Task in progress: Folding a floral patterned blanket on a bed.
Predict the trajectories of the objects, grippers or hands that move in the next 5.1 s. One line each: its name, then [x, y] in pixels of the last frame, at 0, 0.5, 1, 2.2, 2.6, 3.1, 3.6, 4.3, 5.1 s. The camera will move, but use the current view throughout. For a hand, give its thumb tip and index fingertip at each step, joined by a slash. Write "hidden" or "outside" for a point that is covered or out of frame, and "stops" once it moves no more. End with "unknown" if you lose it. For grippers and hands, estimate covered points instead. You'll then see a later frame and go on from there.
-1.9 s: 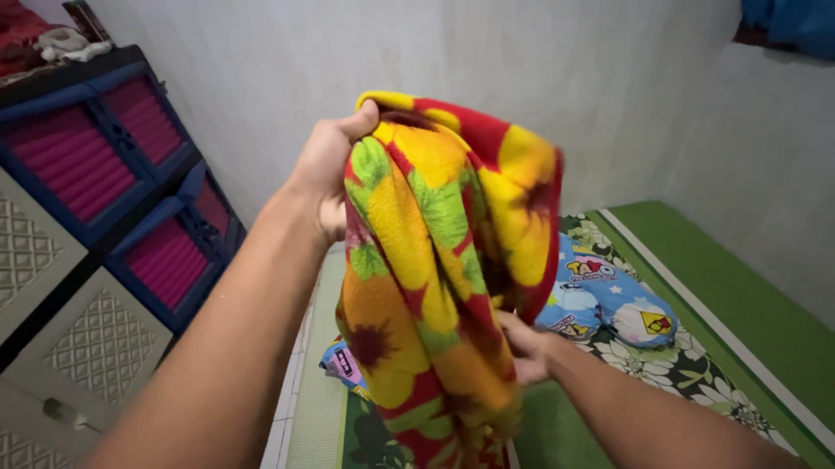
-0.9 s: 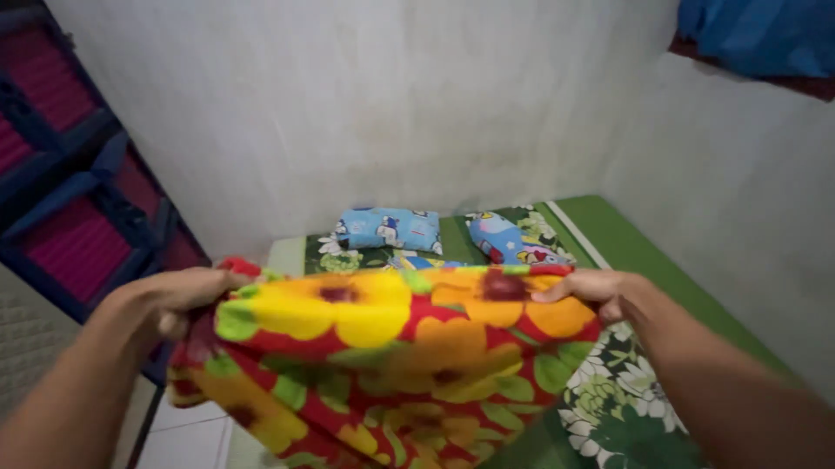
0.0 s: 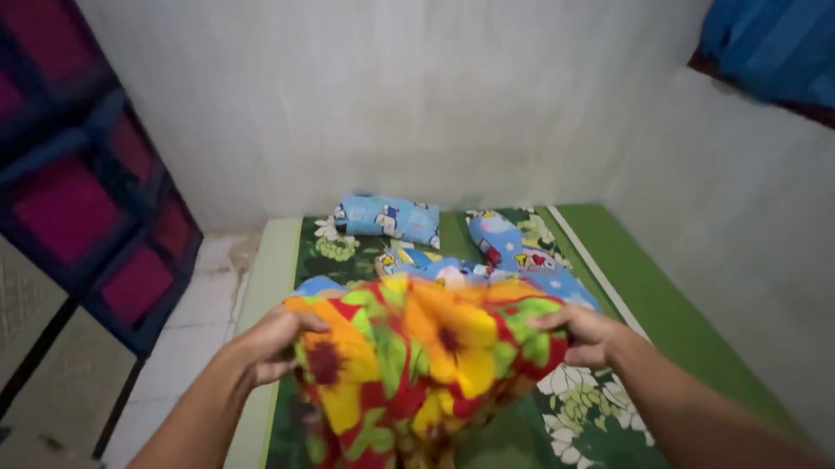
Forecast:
red and yellow floral blanket: [417, 365] [411, 347] [427, 384] [413, 356] [411, 316] [413, 339] [409, 346] [408, 360] [420, 259]
left hand: [322, 312]/[329, 313] [272, 268]/[285, 277] [260, 332]/[273, 321] [283, 247]/[272, 250] [191, 191]/[148, 213] [208, 271]/[199, 279] [181, 211]/[195, 230] [202, 234]/[145, 209] [153, 110]/[190, 116]
right hand: [528, 322]/[513, 320] [571, 230]/[558, 243] [605, 288]/[584, 281] [590, 220]/[565, 246] [611, 202]/[621, 194] [613, 230]/[600, 239] [623, 240]/[631, 260] [617, 259]/[608, 262] [650, 122]/[628, 117]

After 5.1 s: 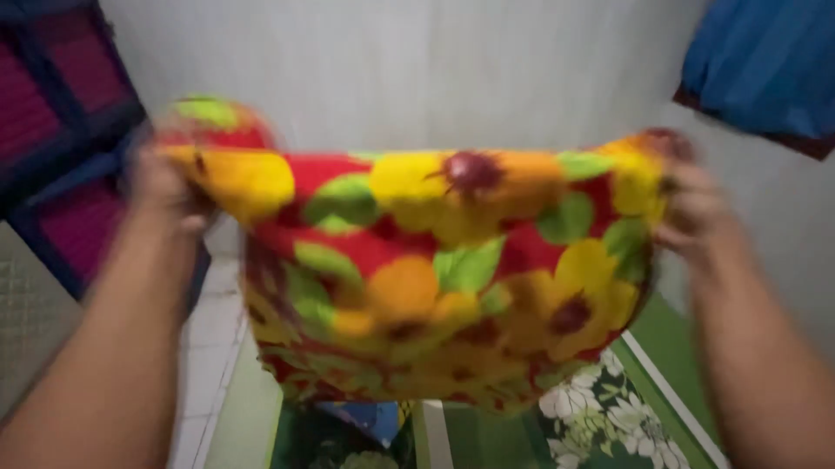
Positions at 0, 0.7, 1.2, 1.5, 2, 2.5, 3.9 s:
red and yellow floral blanket: [431, 274] [445, 311] [456, 319] [453, 314] [448, 320] [447, 343] [428, 360]
left hand: [195, 131]/[226, 137] [431, 228]/[418, 212] [342, 262]/[342, 249] [347, 196]/[339, 198] [398, 232]/[409, 222] [380, 269]/[385, 267] [378, 293]/[358, 259]
right hand: [649, 151]/[628, 146] [485, 174]/[475, 176] [538, 177]/[528, 186] [566, 171]/[562, 186] [555, 181]/[538, 205] [528, 271]/[520, 243] [509, 332]/[505, 294]

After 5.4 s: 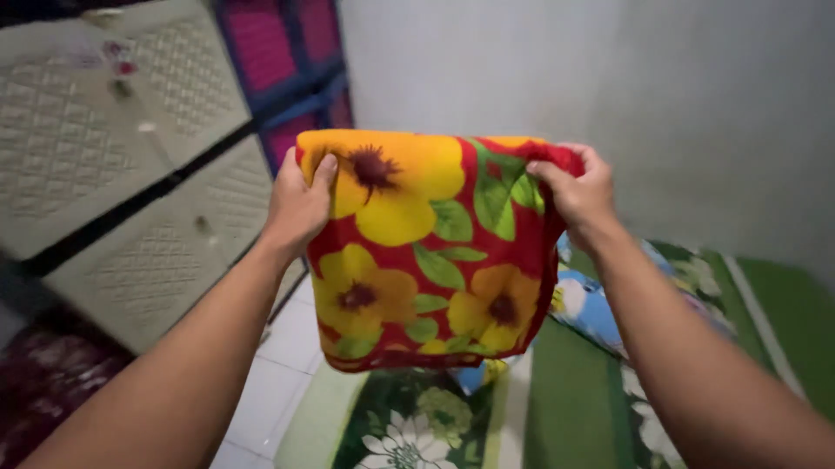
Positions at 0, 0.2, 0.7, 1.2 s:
red and yellow floral blanket: [428, 250] [347, 263] [110, 312] outside
left hand: [331, 154]/[324, 145] [225, 168]/[219, 159] outside outside
right hand: [533, 163]/[553, 147] [439, 164]/[455, 149] [191, 176]/[211, 155] outside

